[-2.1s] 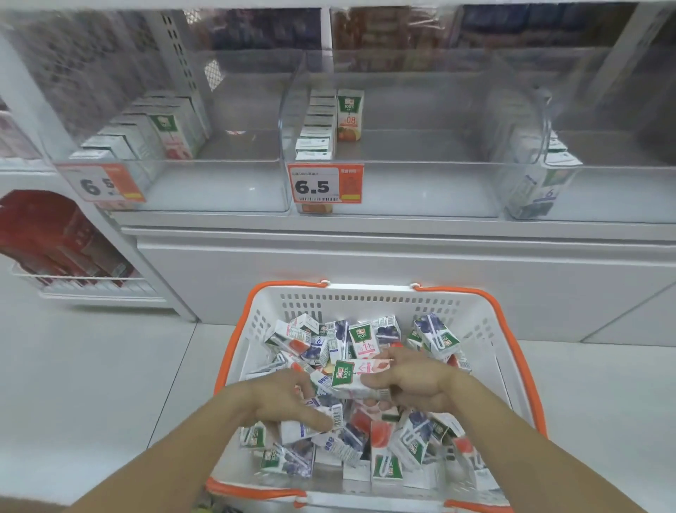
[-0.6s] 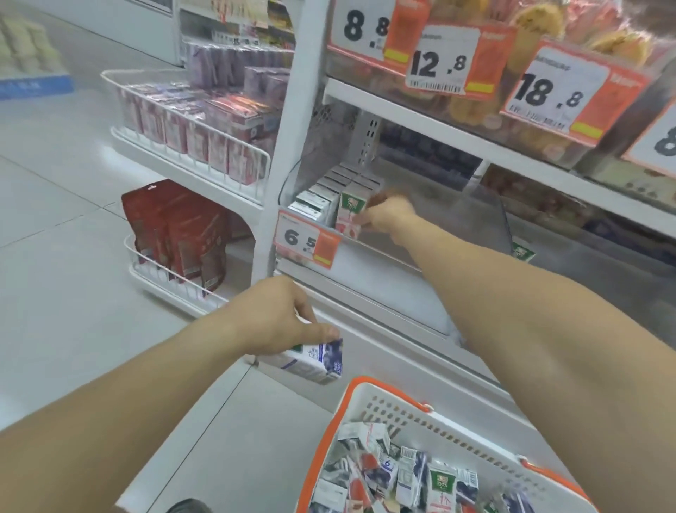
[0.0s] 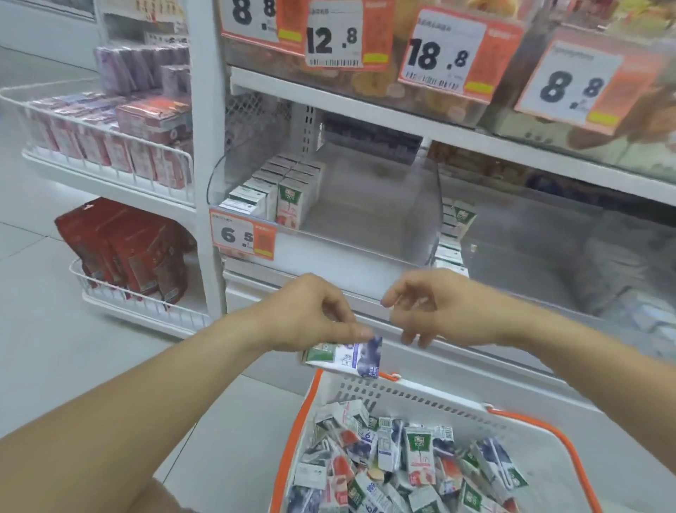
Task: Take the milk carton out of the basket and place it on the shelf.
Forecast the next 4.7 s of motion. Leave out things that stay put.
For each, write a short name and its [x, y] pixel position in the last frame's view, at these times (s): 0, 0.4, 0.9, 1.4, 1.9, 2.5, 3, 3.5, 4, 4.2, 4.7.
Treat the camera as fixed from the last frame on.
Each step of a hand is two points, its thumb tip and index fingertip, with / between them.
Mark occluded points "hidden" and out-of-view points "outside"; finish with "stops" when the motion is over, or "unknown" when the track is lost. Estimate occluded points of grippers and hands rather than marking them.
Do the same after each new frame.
white and purple blueberry carton: [343, 355] [446, 396] [520, 360] outside outside [664, 282] stops
white and pink peach carton: [419, 455] [419, 455] [419, 455] [419, 455] [419, 455] [419, 455] [419, 455] [419, 455] [424, 461] [423, 466] [527, 435]
white and purple blueberry carton: [499, 465] [499, 465] [499, 465] [499, 465] [499, 465] [499, 465] [499, 465] [495, 460] [511, 453] [551, 458] [637, 456]
left hand: [377, 335]/[353, 334] [479, 384]/[455, 353] [523, 348]/[496, 336] outside/[665, 288] outside outside [541, 381]/[552, 374] [424, 460]/[423, 449] [422, 448]/[425, 414] [423, 455]/[420, 434] [559, 425]/[547, 416]
right hand: [395, 323]/[385, 307] [477, 398]/[474, 386] [549, 393]/[529, 372] outside outside [675, 281]/outside [596, 428]/[603, 427] [478, 478]/[517, 450] [523, 452]/[540, 452] [567, 465]/[564, 436] [637, 419]/[644, 439]

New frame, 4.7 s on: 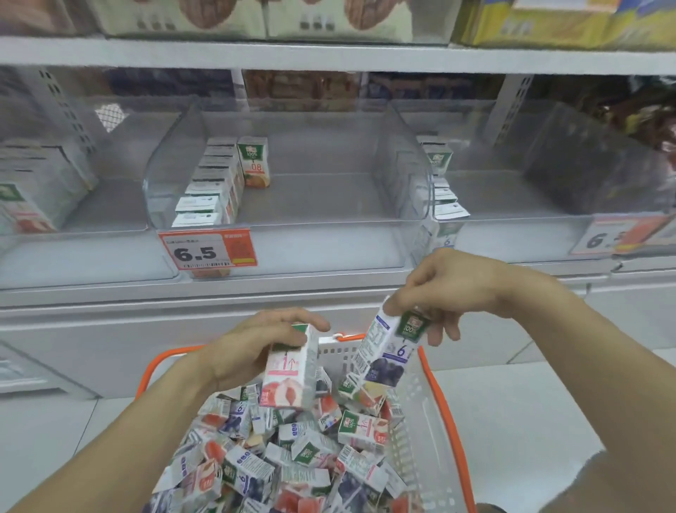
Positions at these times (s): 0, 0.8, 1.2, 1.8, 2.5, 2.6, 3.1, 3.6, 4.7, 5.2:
white and pink peach carton: [289, 367] [359, 330] [381, 282] [315, 285] [205, 286] [156, 263] outside outside hidden hidden
white and purple blueberry carton: [391, 345] [442, 253] [492, 161] [445, 165] stops
left hand: [314, 344]/[329, 335] [402, 271]/[389, 285] [383, 233]/[383, 263] [310, 234]/[321, 244] [194, 226]/[198, 187] [75, 172]/[119, 177] outside outside outside/[256, 496] outside/[239, 479]
right hand: [383, 310]/[402, 324] [466, 269]/[463, 236] [496, 171]/[512, 152] [477, 162]/[478, 159] [206, 289]/[220, 243] [146, 270]/[166, 223] outside outside/[8, 180] outside/[316, 483] outside/[305, 502]

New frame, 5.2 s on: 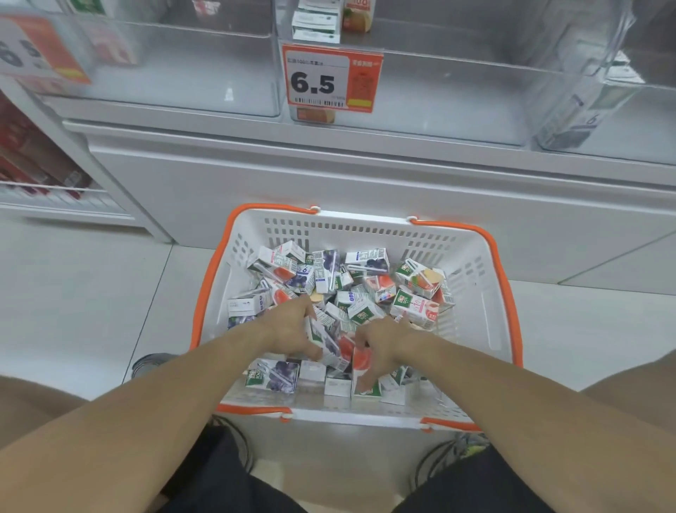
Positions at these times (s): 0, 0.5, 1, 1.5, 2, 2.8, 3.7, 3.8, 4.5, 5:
white and purple blueberry carton: [325, 344] [308, 335] [310, 132] [353, 160] [413, 149] [432, 110] [47, 46] [48, 83] outside outside
white and pink peach carton: [365, 370] [356, 351] [411, 141] [423, 127] [486, 124] outside outside outside [71, 26] [71, 26]
left hand: [321, 356]/[313, 321] [316, 346]/[311, 313] [303, 98]/[324, 121] [424, 148]/[406, 116] [483, 140]/[462, 120] [467, 61]/[461, 74] outside outside/[38, 28] [138, 24]/outside [434, 50]/outside
right hand: [357, 390]/[363, 350] [360, 372]/[355, 335] [432, 128]/[406, 147] [454, 64]/[397, 144] [534, 33]/[442, 143] [669, 13]/outside outside outside outside outside

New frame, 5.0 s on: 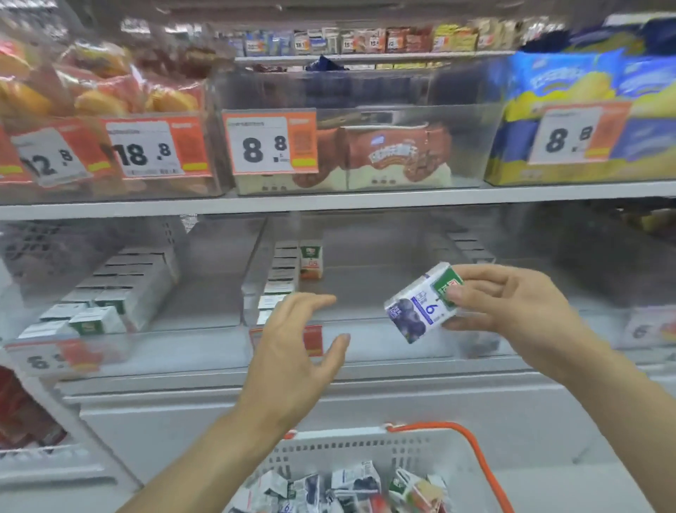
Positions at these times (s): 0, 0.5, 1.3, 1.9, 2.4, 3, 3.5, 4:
white and purple blueberry carton: [425, 303] [545, 267] [494, 276] stops
white and purple blueberry carton: hidden hidden hidden outside outside [360, 469] [308, 401] [219, 418]
white and pink peach carton: outside outside outside outside outside [403, 399] [349, 367] [227, 320]
left hand: [348, 337]/[338, 299] [512, 319]/[486, 246] [507, 312]/[486, 263] outside outside [360, 500]/[355, 454] [315, 400]/[324, 361] [206, 428]/[212, 381]
right hand: [449, 291]/[442, 278] [542, 275]/[542, 252] [526, 262]/[524, 259] outside outside [409, 403]/[394, 383] [368, 352]/[362, 344] [251, 317]/[264, 296]

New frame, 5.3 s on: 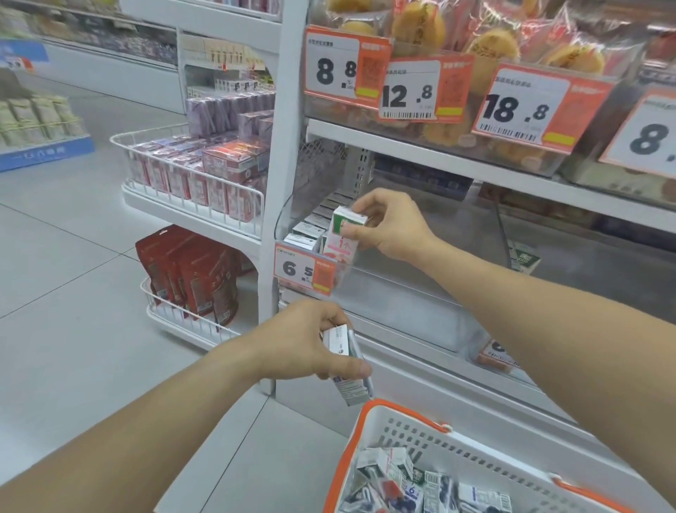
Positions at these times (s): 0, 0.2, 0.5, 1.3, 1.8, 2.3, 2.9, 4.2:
white and purple blueberry carton: [348, 365] [351, 366] [355, 362] [641, 445] outside outside outside outside
white and pink peach carton: [342, 235] [329, 248] [328, 260] stops
left hand: [375, 371]/[352, 340] [379, 373]/[355, 343] [380, 364]/[352, 340] [652, 438]/[625, 405] outside outside outside outside
right hand: [341, 235]/[356, 218] [330, 253]/[340, 247] [373, 250]/[359, 251] [622, 451]/[621, 425] outside outside outside outside

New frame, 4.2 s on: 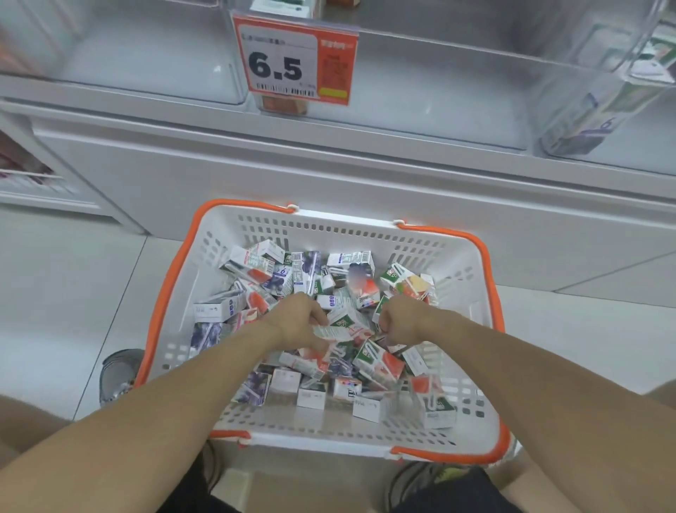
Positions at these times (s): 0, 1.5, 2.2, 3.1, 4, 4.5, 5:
white and pink peach carton: [332, 334] [266, 270] [313, 126] [506, 124] [389, 93] outside outside
white and purple blueberry carton: [351, 263] [320, 234] [389, 161] outside outside hidden hidden
left hand: [332, 347]/[327, 325] [293, 256]/[297, 258] [394, 118]/[381, 117] [572, 143]/[509, 126] [415, 84]/[426, 93] outside [47, 12]/outside
right hand: [392, 339]/[399, 339] [330, 229]/[340, 229] [418, 165]/[386, 16] outside [407, 128]/[409, 4] outside outside

